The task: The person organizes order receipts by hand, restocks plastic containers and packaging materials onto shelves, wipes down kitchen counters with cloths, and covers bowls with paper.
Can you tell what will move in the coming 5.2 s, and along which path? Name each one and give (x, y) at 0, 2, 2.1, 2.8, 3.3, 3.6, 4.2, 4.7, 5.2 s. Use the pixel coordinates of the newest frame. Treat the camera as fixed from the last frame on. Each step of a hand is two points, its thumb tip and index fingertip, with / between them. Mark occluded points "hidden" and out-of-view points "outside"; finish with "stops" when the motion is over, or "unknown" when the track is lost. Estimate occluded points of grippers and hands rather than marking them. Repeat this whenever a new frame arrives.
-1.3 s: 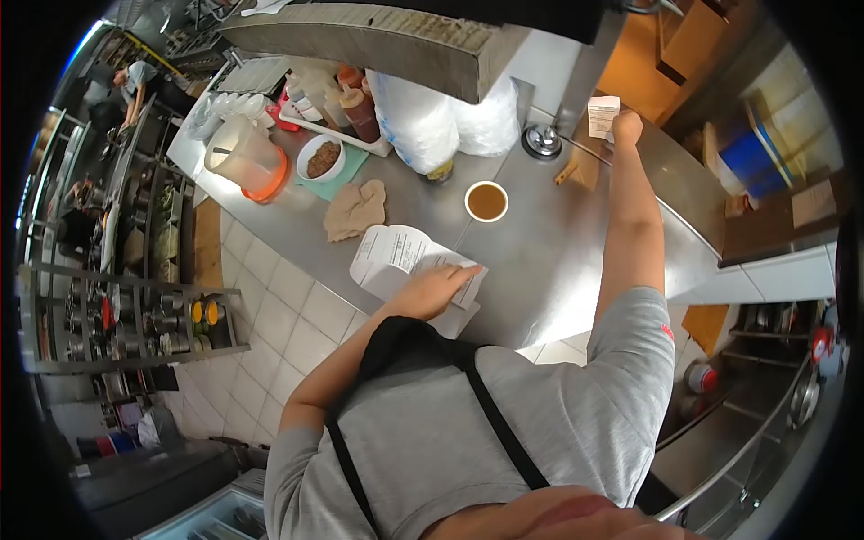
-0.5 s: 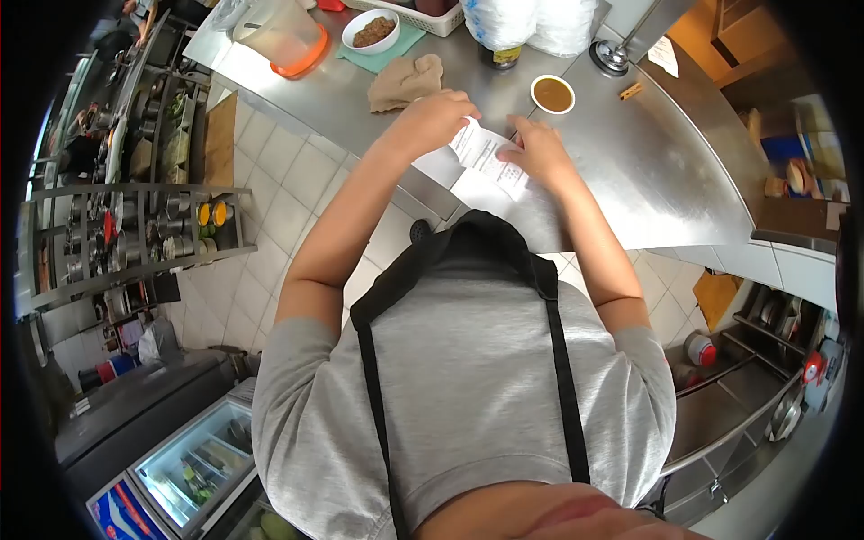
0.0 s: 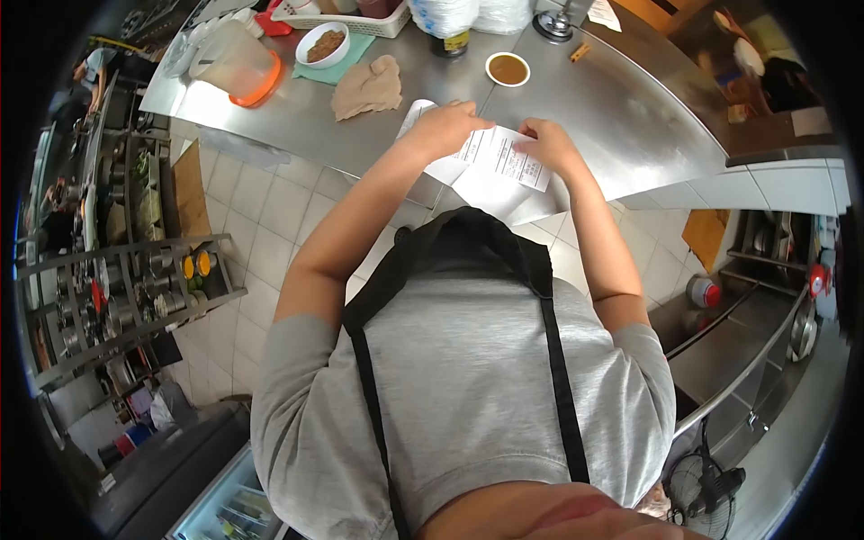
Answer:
printed receipt strip: (483, 151) hidden (462, 128) (509, 144) (482, 138) (460, 136) (477, 143) (456, 144) (452, 146)
white order slip: hidden hidden hidden hidden hidden (569, 176) (544, 141) (511, 154) (509, 170)

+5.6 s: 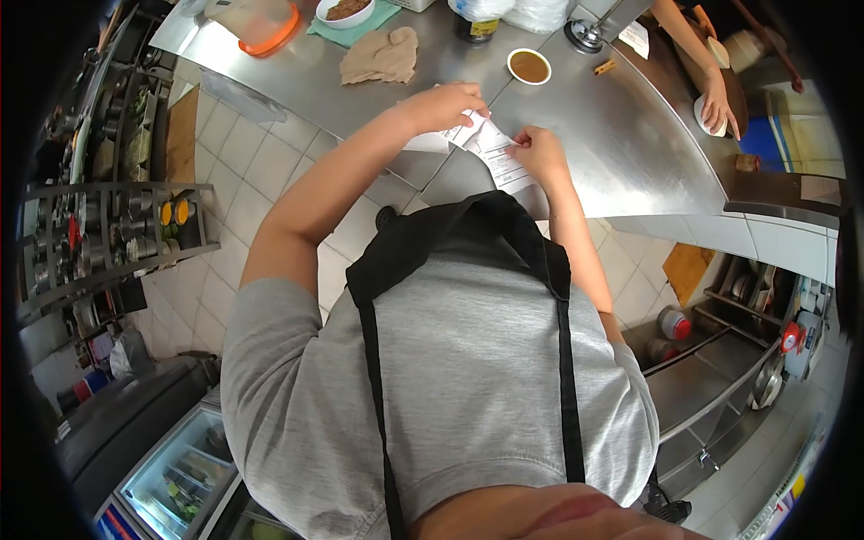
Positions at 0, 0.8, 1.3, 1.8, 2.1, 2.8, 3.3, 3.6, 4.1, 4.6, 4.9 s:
printed receipt strip: (462, 130) (427, 88) (380, 101) (355, 90) (365, 92) (381, 72) (374, 16) outside outside hidden hidden
white order slip: (512, 167) (490, 125) (446, 97) (439, 105) (421, 80) (398, 76) (428, 39) (518, 47) (365, 14) outside (513, 54)
left hand: (469, 120)/(486, 112) (404, 114)/(408, 101) (357, 117)/(373, 113) (331, 84)/(335, 78) (349, 78)/(358, 75) (372, 52)/(393, 48) (348, 13)/outside outside outside unknown
right hand: (509, 151)/(517, 141) (511, 123)/(502, 114) (459, 92)/(451, 84) (455, 96)/(444, 91) (442, 69)/(436, 59) (415, 69)/(422, 62) (442, 43)/(448, 44) (528, 53)/(529, 38) (392, 22)/(404, 17) (475, 5)/outside (535, 71)/(540, 55)

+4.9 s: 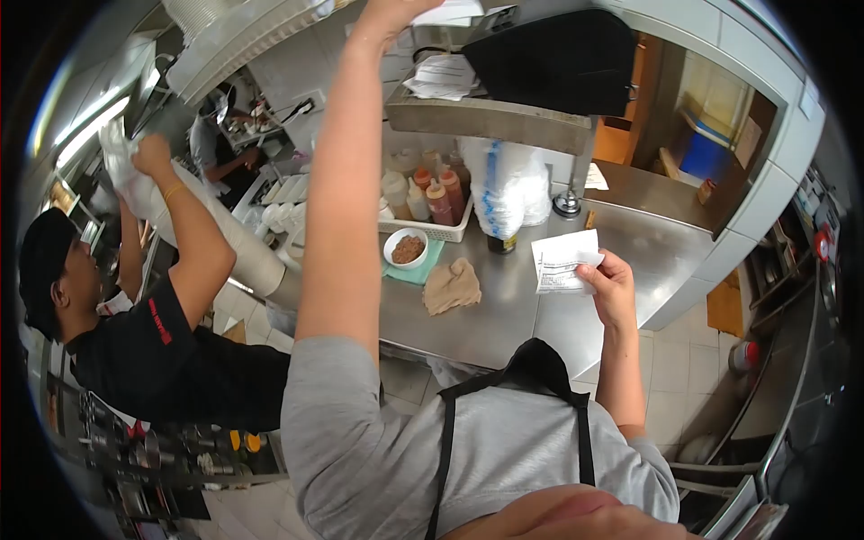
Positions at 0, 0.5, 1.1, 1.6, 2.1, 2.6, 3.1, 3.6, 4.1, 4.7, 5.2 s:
white order slip: (566, 262) (641, 257) (649, 228) (642, 238) (638, 241) (637, 236) (596, 244) (579, 248) (444, 335) (221, 465) (175, 437)
white order slip: hidden hidden (653, 242) (594, 233) (588, 247) (590, 248) (583, 245) (560, 256) (396, 377) (220, 514) (168, 480)
left hand: outside (440, 17)/(432, 11) (412, 47)/(385, 37) (576, 230)/(581, 229) (568, 244)/(573, 244) (572, 249)/(576, 248) (569, 247)/(571, 245) (544, 261)/(545, 260) (368, 383)/(374, 380) (208, 521)/(209, 516) (160, 485)/(162, 483)
right hand: (580, 266)/(577, 255) (653, 264)/(651, 251) (672, 234)/(662, 226) (658, 232)/(649, 227) (647, 242)/(651, 226) (648, 234)/(656, 214) (609, 252)/(607, 245) (586, 251)/(584, 250) (455, 342)/(440, 318) (224, 461)/(214, 455) (177, 435)/(173, 435)

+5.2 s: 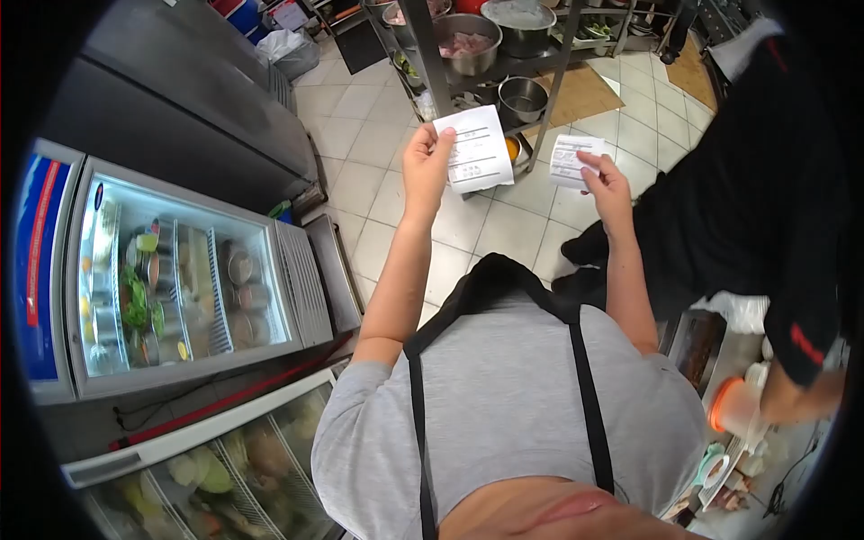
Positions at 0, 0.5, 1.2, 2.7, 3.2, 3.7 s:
white order slip: (576, 161) (667, 87) (678, 36) outside stops
white order slip: (474, 148) (577, 72) (672, 30) hidden hidden hidden
left hand: (449, 127)/(453, 126) (570, 53)/(574, 57) (672, 24)/(670, 24) unknown
right hand: (582, 169)/(577, 153) (668, 90)/(671, 81) (678, 40)/(675, 41) outside unknown

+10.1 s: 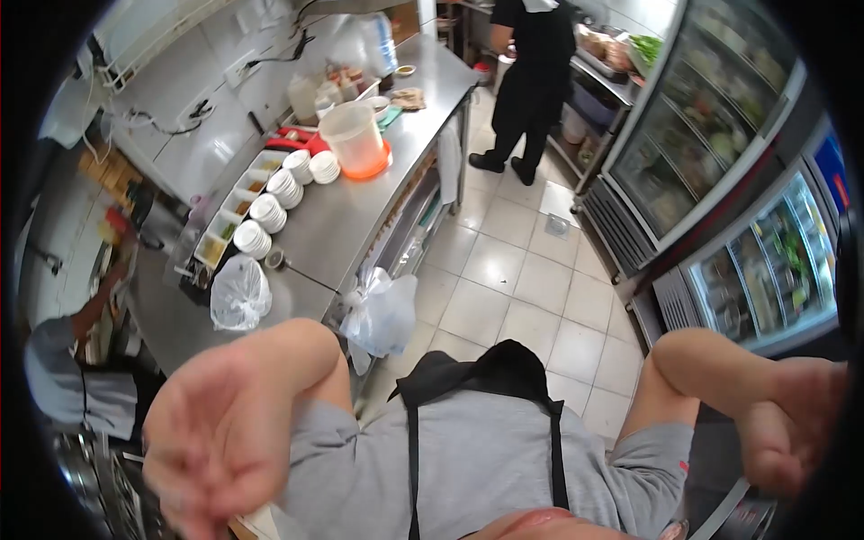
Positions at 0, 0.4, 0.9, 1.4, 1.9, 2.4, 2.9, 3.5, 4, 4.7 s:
long white receipt: hidden hidden hidden hidden hidden hidden outside (429, 112) (400, 140) (425, 122)
left hand: (212, 520)/outside (339, 171)/(338, 161) (375, 113)/(381, 106) (346, 91)/(350, 87) (410, 54)/(407, 49) (445, 41)/(438, 40) (427, 59)/(426, 52) (426, 116)/(411, 113) (408, 159)/(405, 159) (411, 124)/(415, 114)

